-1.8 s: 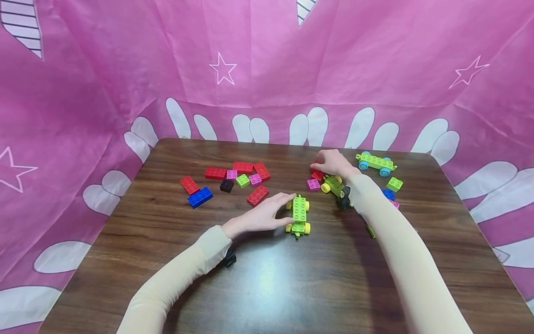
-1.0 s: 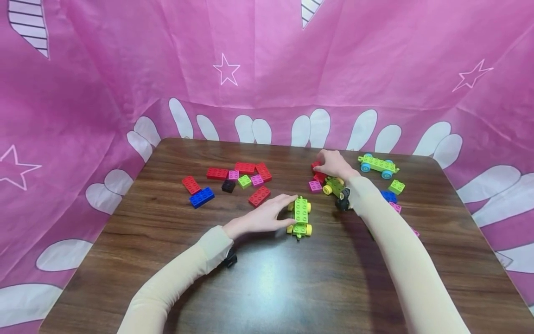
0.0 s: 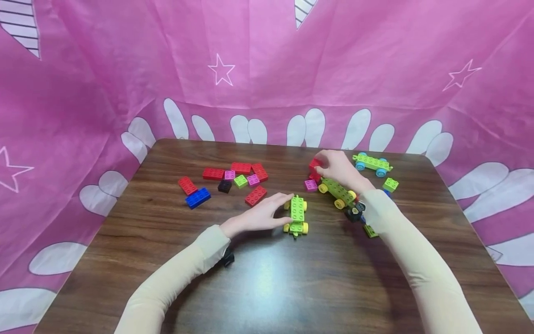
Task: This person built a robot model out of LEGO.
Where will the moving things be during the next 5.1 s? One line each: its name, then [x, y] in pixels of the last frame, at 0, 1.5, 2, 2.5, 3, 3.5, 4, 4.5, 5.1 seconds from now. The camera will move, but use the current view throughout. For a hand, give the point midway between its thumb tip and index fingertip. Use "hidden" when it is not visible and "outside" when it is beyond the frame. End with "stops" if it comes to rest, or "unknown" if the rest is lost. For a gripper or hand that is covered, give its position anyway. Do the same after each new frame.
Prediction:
small red square brick: [315, 165] [308, 195] [303, 197] [299, 198] stops
right hand: [321, 164] [312, 198] [308, 201] [305, 200] stops

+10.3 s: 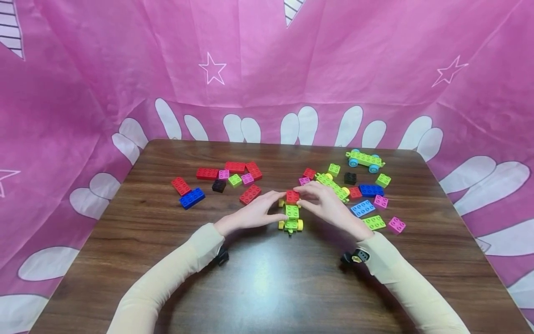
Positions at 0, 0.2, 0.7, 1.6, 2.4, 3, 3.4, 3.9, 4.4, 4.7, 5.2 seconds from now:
flat green toy car base with yellow wheels: [333, 186] [333, 186] [333, 186] hidden [329, 186] [329, 186] [329, 192] [329, 195] [327, 198] [325, 200] [326, 203]
right hand: [300, 199] [301, 199] [300, 199] [313, 190] [331, 187] [333, 188] [337, 191] [337, 193] [335, 196] stops

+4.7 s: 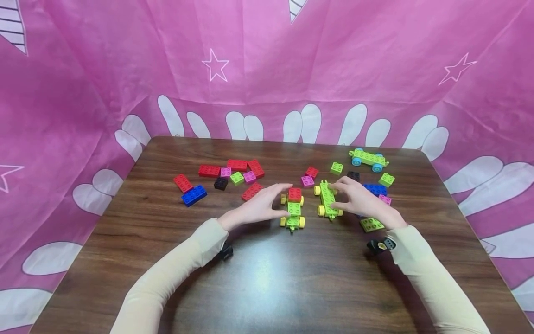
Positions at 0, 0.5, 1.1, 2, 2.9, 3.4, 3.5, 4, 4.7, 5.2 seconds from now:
green toy car base with yellow wheels and stacked green bricks: [294, 210] [293, 208] [293, 202] [292, 191] [289, 179] [288, 176] [288, 174] [287, 172] stops
small red square brick: [294, 195] [293, 193] [293, 186] [291, 176] [289, 165] [289, 161] [289, 160] [289, 157] stops
flat green toy car base with yellow wheels: [328, 199] [328, 202] [330, 208] [328, 209] [324, 212] [321, 214] [320, 214] [310, 215] [297, 216] [294, 217]
left hand: [297, 200] [296, 199] [295, 192] [294, 181] [294, 169] [294, 165] [293, 164] [292, 161] stops
right hand: [337, 197] [336, 198] [337, 204] [336, 204] [333, 209] [331, 210] [329, 211] [319, 212] [305, 214] [303, 214]

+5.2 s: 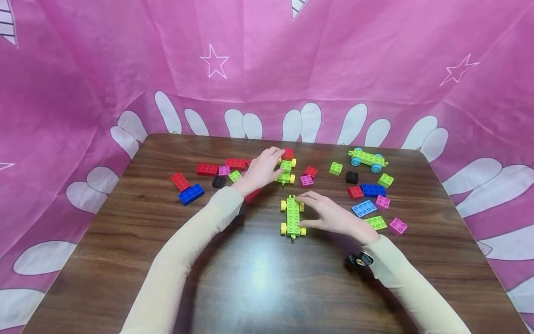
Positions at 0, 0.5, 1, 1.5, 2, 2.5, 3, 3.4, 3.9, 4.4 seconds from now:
small pink square brick: [306, 180] [306, 180] [306, 180] [306, 180] [306, 180] [306, 180] [306, 180] [306, 180] [309, 186] [311, 192]
left hand: [290, 160] [290, 174] [289, 193] [291, 208] [289, 214] [286, 215] unknown
right hand: [302, 214] [305, 216] [306, 219] [306, 218] [302, 217] [301, 216] [315, 191] [315, 187] [318, 194] [319, 197]

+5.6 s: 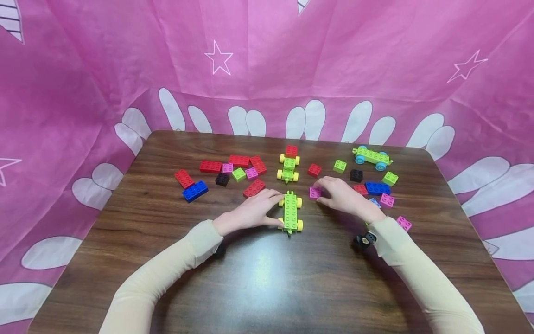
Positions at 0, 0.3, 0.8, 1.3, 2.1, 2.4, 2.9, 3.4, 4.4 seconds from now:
small pink square brick: [315, 193] [313, 194] [313, 197] [310, 196] [304, 196] [301, 197] [297, 198] stops
right hand: [320, 195] [319, 196] [319, 198] [317, 198] [311, 199] [308, 200] [304, 201] [302, 203] [299, 206]

